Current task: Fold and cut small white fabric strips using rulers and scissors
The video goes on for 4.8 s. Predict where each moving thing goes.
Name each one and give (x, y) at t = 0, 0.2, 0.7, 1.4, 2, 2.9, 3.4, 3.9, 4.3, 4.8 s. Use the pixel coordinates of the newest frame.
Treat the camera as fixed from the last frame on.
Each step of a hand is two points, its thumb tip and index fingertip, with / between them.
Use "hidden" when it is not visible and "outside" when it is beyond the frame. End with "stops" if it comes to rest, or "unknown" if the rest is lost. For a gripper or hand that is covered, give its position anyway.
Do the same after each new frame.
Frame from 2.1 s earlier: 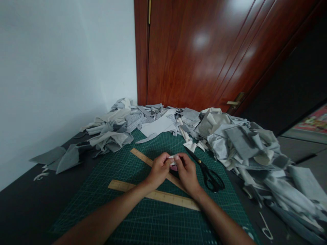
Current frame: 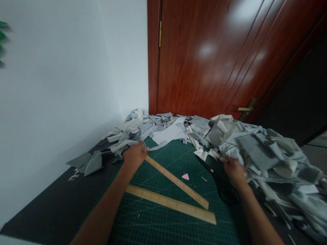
wide light wooden ruler: (170, 203) (170, 203) (170, 203) (170, 203) (170, 203) (168, 200) (172, 179) (176, 156) (173, 156) (173, 156)
narrow orange wooden ruler: (175, 180) (175, 180) (175, 180) (175, 180) (175, 180) (176, 174) (176, 172) (175, 153) stops
large gray fabric piece: hidden hidden hidden (170, 158) (199, 156) (205, 164) (214, 164) (199, 178) (182, 194) (174, 193)
bunch of gray and white fabric scraps: (126, 146) (124, 146) (126, 147) (160, 155) (140, 146) (135, 148) stops
left hand: (147, 148)/(144, 146) (139, 147)/(134, 147) (144, 146)/(143, 151) (184, 172)/(187, 173) (154, 154)/(154, 153) (179, 201)/(182, 176) (177, 183)/(183, 171) (163, 155)/(165, 146) (176, 173)/(179, 165) (158, 169)/(151, 172)
right hand: (223, 160)/(222, 159) (226, 164)/(223, 161) (216, 155)/(219, 152) (184, 169)/(181, 157) (217, 151)/(215, 150) (225, 149)/(218, 151) (225, 150)/(219, 149) unknown

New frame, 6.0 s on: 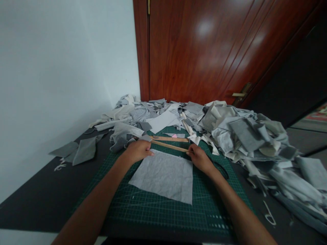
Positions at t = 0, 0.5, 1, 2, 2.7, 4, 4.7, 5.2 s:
wide light wooden ruler: (170, 146) (169, 162) (164, 173) (164, 173) (164, 173) (164, 173) (171, 178) (174, 183)
narrow orange wooden ruler: (167, 139) (167, 139) (166, 139) (165, 145) (168, 161) (173, 154) (168, 151) (168, 152)
large gray fabric piece: (166, 176) (166, 176) (166, 176) (166, 176) (166, 176) (169, 175) (171, 171) (171, 171)
bunch of gray and white fabric scraps: (125, 135) (124, 132) (117, 135) stops
left hand: (151, 154)/(146, 152) (132, 144)/(133, 144) (149, 138)/(151, 134) (150, 144)/(150, 144) (157, 153)/(159, 153) (159, 141)/(155, 139) (177, 182)/(178, 182) (180, 188)/(181, 190)
right hand: (188, 152)/(189, 153) (193, 167)/(192, 168) (183, 152)/(181, 155) (184, 151)/(181, 141) (185, 164)/(192, 165) (191, 168)/(196, 163) (188, 164)/(194, 159) (188, 164)/(193, 159)

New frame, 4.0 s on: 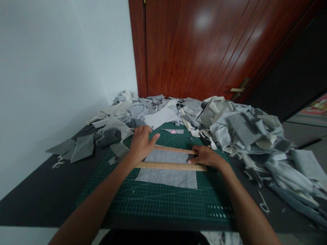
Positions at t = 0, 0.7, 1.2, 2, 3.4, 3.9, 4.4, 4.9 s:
wide light wooden ruler: (168, 166) (170, 171) (173, 176) (171, 178) (171, 175) (171, 175) (171, 175) (174, 177)
narrow orange wooden ruler: (171, 149) (166, 146) (167, 147) (162, 154) (164, 150) (165, 150) stops
left hand: (158, 137)/(154, 135) (176, 176)/(177, 175) (178, 182)/(180, 183) (189, 181)/(183, 158) (186, 176)/(176, 154) (185, 176)/(176, 153) (185, 176)/(176, 154) (190, 182)/(187, 169)
right hand: (189, 162)/(195, 157) (186, 159)/(192, 154) (186, 159)/(191, 154) (184, 158)/(187, 154) (189, 153)/(192, 153) (194, 153)/(194, 151) (184, 150)/(180, 150) (180, 153)/(176, 155)

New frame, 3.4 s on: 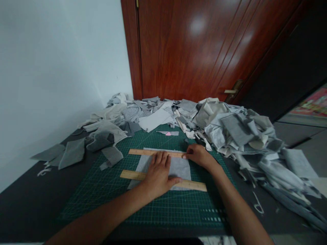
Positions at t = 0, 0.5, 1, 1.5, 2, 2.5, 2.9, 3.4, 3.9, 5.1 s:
pink triangular tailor's chalk: (168, 133) (168, 133) (168, 133) (168, 133) (168, 133) (168, 133) (168, 133) (168, 133) (168, 133) (180, 138)
left hand: (181, 180)/(171, 157) (180, 180)/(171, 156) (180, 180)/(171, 157) (184, 186)/(182, 172) (153, 183)/(164, 176) (155, 184)/(164, 178) (153, 185)/(163, 178) (150, 186)/(163, 178) stops
right hand: (185, 156)/(187, 156) (189, 156)/(189, 153) (179, 153)/(175, 153) (175, 156)/(171, 158) (174, 156)/(171, 157) (175, 156)/(171, 157) (174, 157)/(171, 158) (186, 140)/(184, 144) (181, 137)/(183, 137) (177, 133)/(177, 138)

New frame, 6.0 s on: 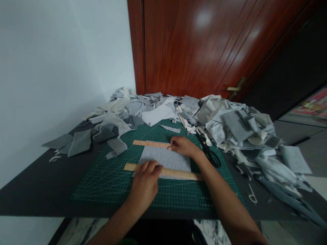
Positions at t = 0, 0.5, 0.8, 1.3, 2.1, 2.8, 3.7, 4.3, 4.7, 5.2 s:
pink triangular tailor's chalk: (174, 144) (176, 142) (181, 142) (181, 142) (182, 143) (182, 144) (181, 144) (181, 142) (180, 142) (175, 151)
left hand: (153, 176)/(164, 170) (155, 174)/(165, 169) (156, 173)/(165, 168) (157, 172)/(163, 167) (159, 175)/(164, 167) (158, 181)/(168, 175) (156, 180)/(167, 174) (159, 177)/(167, 172) stops
right hand: (170, 149)/(171, 146) (171, 150)/(173, 146) (177, 150)/(178, 145) (177, 150)/(178, 145) (176, 152)/(178, 147) (176, 153)/(178, 148) (176, 152)/(178, 148) (176, 152)/(178, 146) (176, 151)/(178, 146) (172, 158)/(176, 157)

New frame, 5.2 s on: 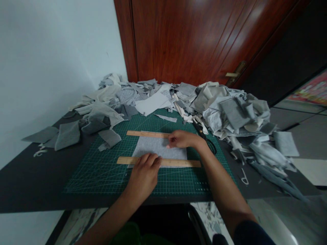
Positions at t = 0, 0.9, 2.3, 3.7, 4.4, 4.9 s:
pink triangular tailor's chalk: (171, 141) (173, 148) (175, 151) (170, 159) stops
right hand: (168, 147)/(172, 146) (175, 155)/(173, 153) (176, 159)/(175, 154) (169, 167)/(173, 161) stops

